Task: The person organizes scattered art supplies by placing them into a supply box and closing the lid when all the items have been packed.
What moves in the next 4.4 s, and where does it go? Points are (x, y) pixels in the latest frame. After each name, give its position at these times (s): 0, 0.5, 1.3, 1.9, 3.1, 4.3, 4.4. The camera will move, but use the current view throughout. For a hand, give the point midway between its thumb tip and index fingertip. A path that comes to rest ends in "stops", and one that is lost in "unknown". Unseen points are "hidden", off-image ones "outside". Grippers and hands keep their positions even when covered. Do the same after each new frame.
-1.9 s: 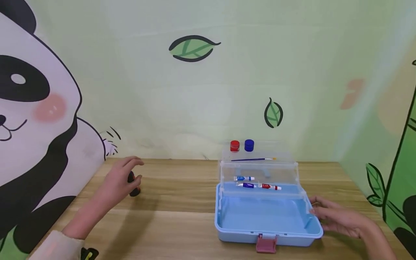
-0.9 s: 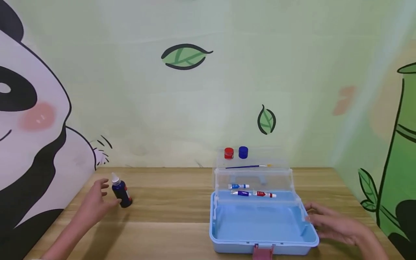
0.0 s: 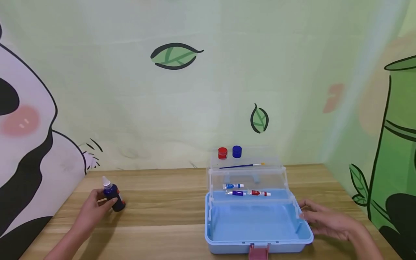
dark blue paint bottle with white nozzle: (114, 196) (113, 195) (117, 187) (121, 186) (143, 183) (204, 185) (210, 186)
left hand: (118, 189) (116, 186) (121, 180) (127, 178) (146, 175) (204, 181) (209, 182)

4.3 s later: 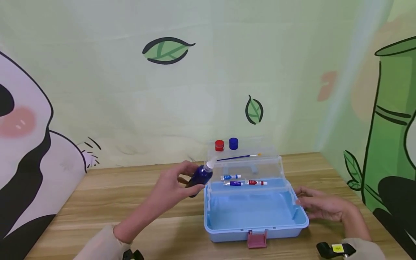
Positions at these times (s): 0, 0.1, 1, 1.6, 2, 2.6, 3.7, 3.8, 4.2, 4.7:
dark blue paint bottle with white nozzle: (201, 178) (206, 178) (239, 193) (245, 203) (252, 215) (256, 223) (250, 217) stops
left hand: (201, 174) (206, 175) (235, 190) (242, 199) (249, 210) (252, 216) (212, 181) (205, 179) (195, 169) (202, 170)
right hand: (284, 192) (284, 192) (284, 192) (283, 192) (283, 192) (284, 192) (284, 192) (285, 191) (285, 175) (278, 169)

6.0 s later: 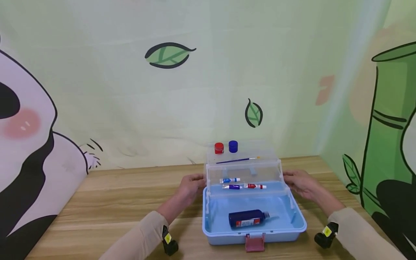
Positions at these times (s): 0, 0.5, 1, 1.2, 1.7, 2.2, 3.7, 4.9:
blue supply box with clear lid: (250, 205) (246, 205) (234, 205) (233, 205) (233, 207) (224, 198) (213, 187) (212, 186)
left hand: (205, 173) (199, 170) (189, 170) (186, 170) (185, 174) (181, 176) (180, 172) (218, 219)
right hand: (272, 171) (270, 168) (263, 169) (263, 168) (268, 172) (257, 173) (246, 178) (245, 177)

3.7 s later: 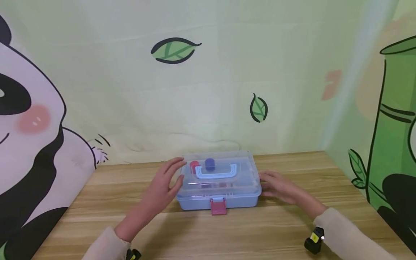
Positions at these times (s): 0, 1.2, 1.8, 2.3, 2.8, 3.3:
left hand: (186, 166) (223, 213) (223, 208) (217, 189) (219, 189) unknown

